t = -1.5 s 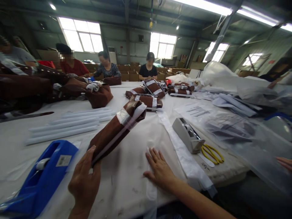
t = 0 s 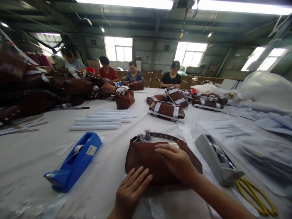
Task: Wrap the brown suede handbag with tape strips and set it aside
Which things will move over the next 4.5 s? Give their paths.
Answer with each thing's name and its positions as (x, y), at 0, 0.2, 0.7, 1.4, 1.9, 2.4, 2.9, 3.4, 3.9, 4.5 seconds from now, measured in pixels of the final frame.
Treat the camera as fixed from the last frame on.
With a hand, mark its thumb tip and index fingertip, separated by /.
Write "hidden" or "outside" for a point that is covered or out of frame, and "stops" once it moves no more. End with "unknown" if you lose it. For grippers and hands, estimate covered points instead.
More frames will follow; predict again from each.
translucent white wrapping strip: (156, 206) (156, 206) hidden hidden hidden (143, 140) (148, 144) (145, 146) (146, 162) (146, 159)
right hand: (162, 155)/(154, 152) (149, 144)/(143, 143) (141, 144)/(136, 144) (138, 142)/(136, 143) (138, 142)/(136, 145) (139, 135)/(139, 136) (153, 133)/(153, 130) (151, 145)/(150, 146) (152, 174)/(142, 172) (151, 189)/(144, 184)

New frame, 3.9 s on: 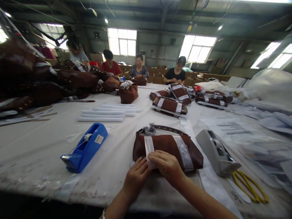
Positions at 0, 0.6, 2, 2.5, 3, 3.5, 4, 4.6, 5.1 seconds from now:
left hand: (149, 170)/(155, 164) (146, 168)/(152, 159) (146, 171)/(155, 165) (146, 171)/(156, 164) (146, 171)/(155, 164) (146, 173)/(154, 167) (145, 175)/(152, 170) (148, 168)/(148, 154) (146, 174)/(147, 155)
right hand: (155, 161)/(147, 158) (154, 173)/(148, 168) (165, 193)/(156, 184) (156, 193)/(151, 190) (155, 208)/(151, 208) (156, 195)/(150, 192) (156, 175)/(150, 172) (153, 162)/(150, 161) (157, 171)/(152, 170)

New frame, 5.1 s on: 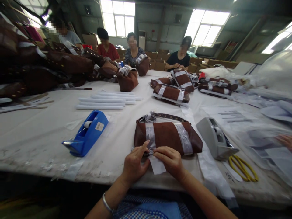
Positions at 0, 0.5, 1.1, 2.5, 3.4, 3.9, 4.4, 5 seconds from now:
piece of clear tape: hidden hidden hidden (222, 134) (235, 157) (211, 161) (149, 137) (151, 136)
left hand: (147, 158)/(148, 141) (147, 155)/(149, 144) (148, 150)/(147, 138) (149, 148)/(152, 139) (145, 149)/(152, 144) (148, 145)/(146, 132) (146, 147)/(143, 131) (146, 148)/(150, 136)
right hand: (157, 155)/(153, 155) (155, 147)/(152, 147) (152, 144)/(155, 145) (226, 136)/(223, 139) (237, 162)/(235, 162) (222, 166)/(210, 161) (152, 139)/(154, 139) (149, 130)/(152, 125)

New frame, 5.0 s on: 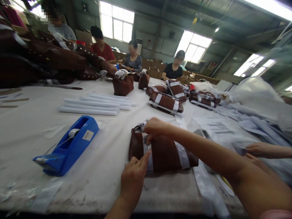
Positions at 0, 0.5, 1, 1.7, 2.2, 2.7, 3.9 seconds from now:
brown suede handbag with studded strap: (162, 153) (163, 151) (161, 151) (158, 160) (166, 152) (202, 62) (210, 80)
translucent white wrapping strip: (148, 153) (148, 153) (147, 152) (138, 164) (169, 153) (210, 59) hidden
piece of clear tape: (149, 148) (148, 149) (147, 149) (137, 161) (168, 150) hidden hidden
left hand: (143, 162)/(149, 149) (142, 166)/(150, 155) (139, 149)/(126, 137) (129, 152)/(122, 139) unknown
right hand: (147, 141)/(150, 135) (149, 144)/(145, 134) (185, 138)/(187, 133) (198, 152)/(191, 142) (209, 146)/(188, 142) (235, 156)/(223, 151) (212, 104)/(205, 101)

